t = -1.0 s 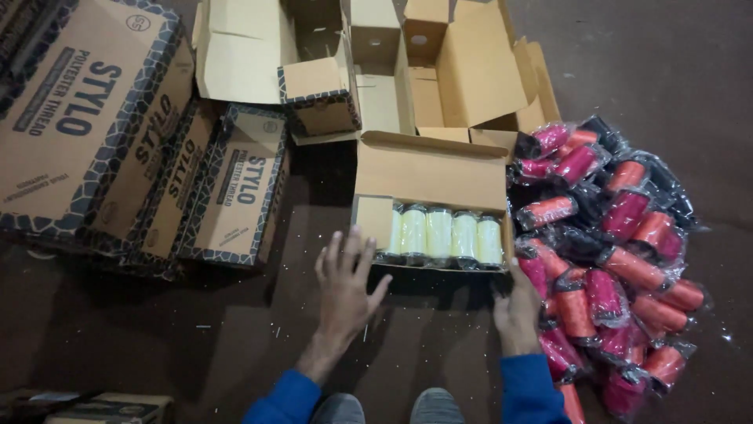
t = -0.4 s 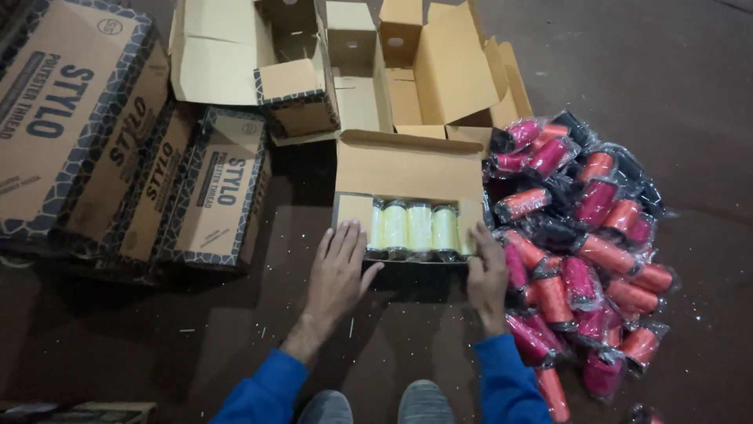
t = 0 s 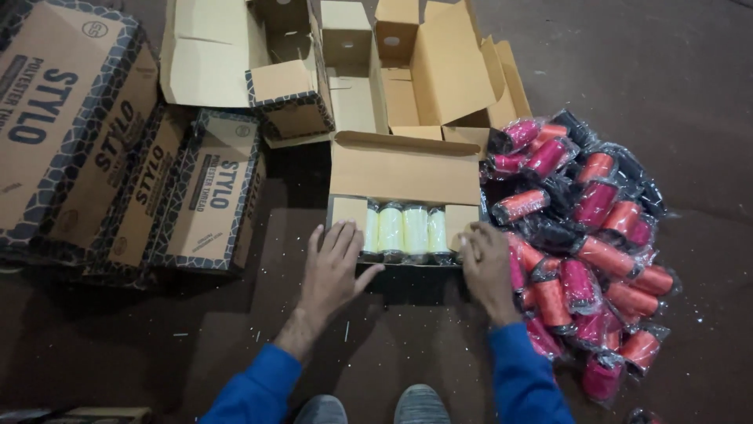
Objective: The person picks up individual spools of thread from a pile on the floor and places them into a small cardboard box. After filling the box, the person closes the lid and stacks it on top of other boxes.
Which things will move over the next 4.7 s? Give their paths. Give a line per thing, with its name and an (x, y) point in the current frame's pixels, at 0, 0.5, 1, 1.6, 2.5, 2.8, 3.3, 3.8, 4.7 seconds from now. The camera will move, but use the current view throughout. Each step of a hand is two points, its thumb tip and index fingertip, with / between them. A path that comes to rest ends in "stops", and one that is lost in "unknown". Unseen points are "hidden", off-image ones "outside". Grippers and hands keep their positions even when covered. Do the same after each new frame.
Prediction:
left hand: (382, 267)/(361, 234) (348, 213)/(323, 189) (336, 231)/(335, 196) (342, 260)/(339, 232) (351, 261)/(347, 243) (349, 264)/(347, 247) (365, 261)/(370, 246) (394, 260)/(403, 246) (357, 263)/(355, 222)
right hand: (464, 243)/(463, 238) (466, 211)/(489, 180) (492, 224)/(485, 202) (469, 265)/(472, 237) (455, 265)/(470, 241) (455, 266)/(469, 247) (446, 264)/(455, 248) (426, 261)/(419, 250) (447, 266)/(450, 229)

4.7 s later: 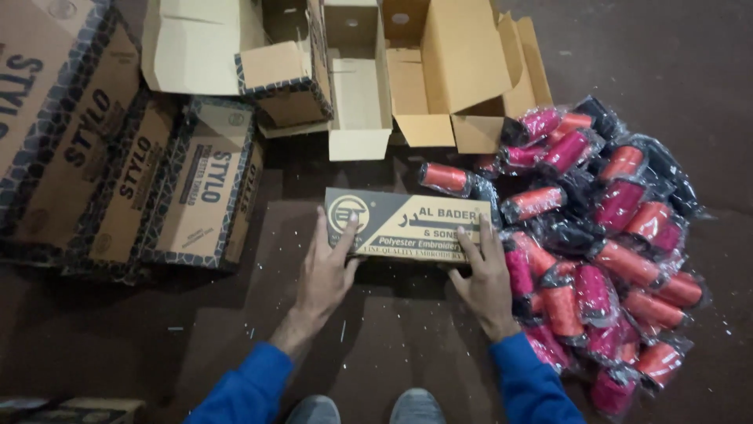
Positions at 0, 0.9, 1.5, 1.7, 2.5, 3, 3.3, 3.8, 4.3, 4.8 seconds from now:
Al Bader cardboard thread box: (407, 227) (408, 230) (334, 297) (296, 311) outside outside outside outside outside outside
left hand: (355, 263)/(354, 220) (374, 274)/(407, 219) (322, 351)/(317, 284) (293, 368)/(267, 302) outside outside outside outside outside outside
right hand: (451, 268)/(456, 229) (460, 271)/(433, 215) (403, 293)/(346, 267) (362, 297)/(298, 282) outside outside outside outside outside outside

